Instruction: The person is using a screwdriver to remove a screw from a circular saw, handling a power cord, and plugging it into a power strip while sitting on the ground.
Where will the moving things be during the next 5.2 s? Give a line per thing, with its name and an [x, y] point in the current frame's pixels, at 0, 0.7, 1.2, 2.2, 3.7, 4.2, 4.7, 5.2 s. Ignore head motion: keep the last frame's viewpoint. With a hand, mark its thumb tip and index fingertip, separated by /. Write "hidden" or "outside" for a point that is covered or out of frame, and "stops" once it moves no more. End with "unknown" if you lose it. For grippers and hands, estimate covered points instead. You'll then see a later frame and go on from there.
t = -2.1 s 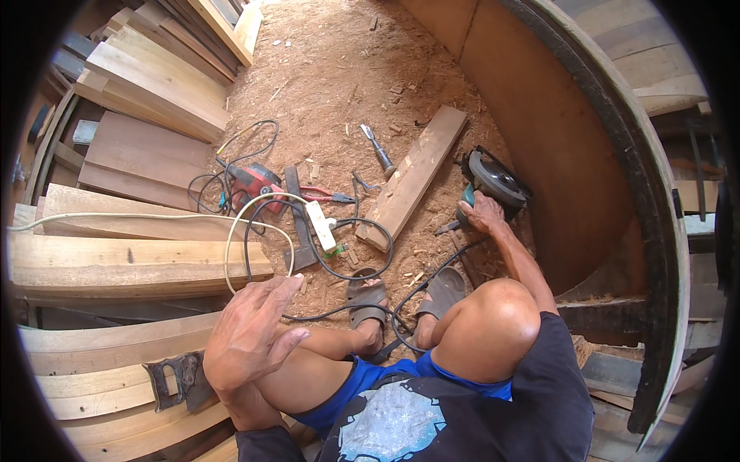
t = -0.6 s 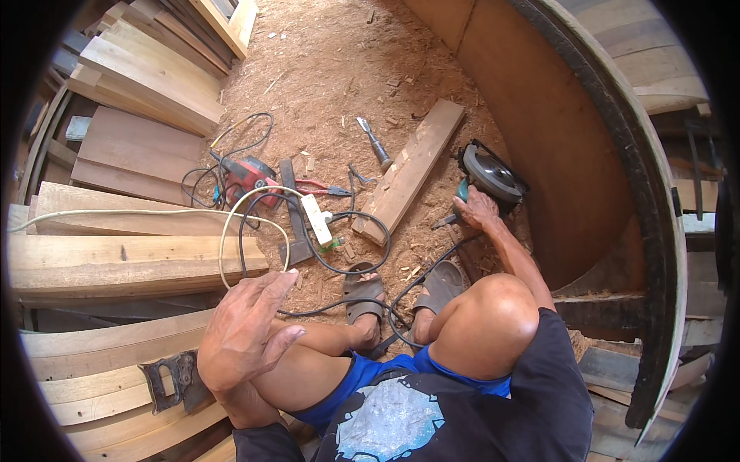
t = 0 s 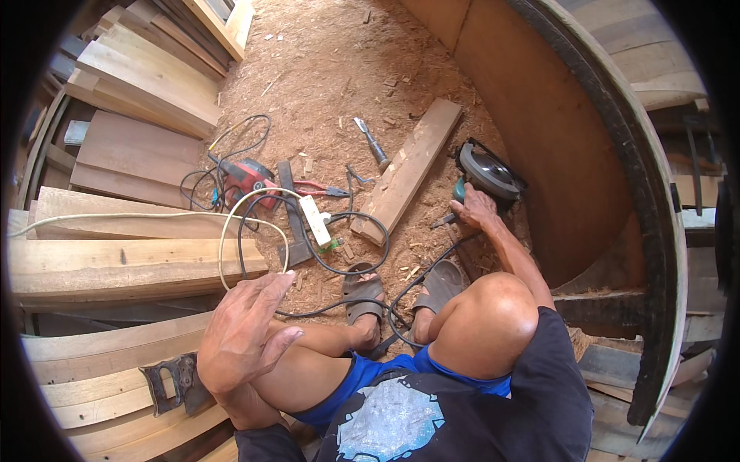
teal circular saw with black cord: [484, 177] [483, 176] [475, 182] [462, 162] [481, 170] [485, 172] [481, 175] [480, 176]
left hand: [295, 334]/[289, 274] [296, 331]/[289, 272] [295, 325]/[290, 266] [446, 123]/[444, 95] [464, 150]/[478, 119] [478, 156]/[492, 128] [478, 154]/[489, 135] [475, 158]/[490, 137]
right hand: [453, 201]/[467, 193] [463, 206]/[467, 194] [474, 191]/[478, 175] [468, 148]/[467, 150] [481, 167]/[480, 163] [486, 169]/[483, 166] [485, 173]/[485, 170] [484, 176]/[484, 176]

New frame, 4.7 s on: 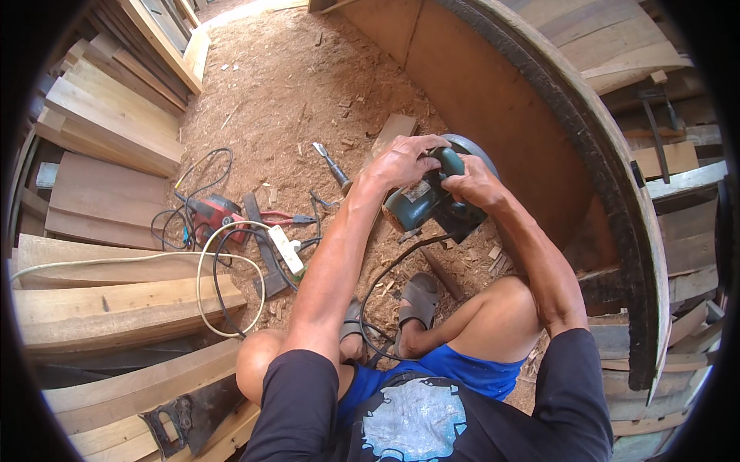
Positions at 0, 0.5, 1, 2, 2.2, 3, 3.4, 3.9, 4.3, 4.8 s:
teal circular saw with black cord: [442, 185] [440, 186] [443, 186] [443, 187] [445, 188] [444, 192] [440, 201] [446, 194] stops
left hand: [436, 165]/[445, 145] [434, 170]/[447, 147] [438, 171]/[449, 147] [431, 171]/[448, 145] [432, 174]/[449, 147] [438, 179]/[447, 157] [439, 171]/[458, 154] [436, 176]/[452, 156] stops

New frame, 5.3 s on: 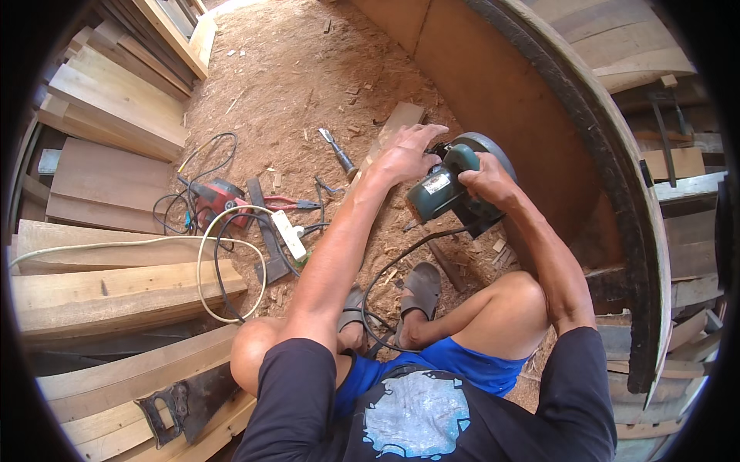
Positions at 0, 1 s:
left hand: [435, 160]/[441, 127] [452, 166]/[463, 141]

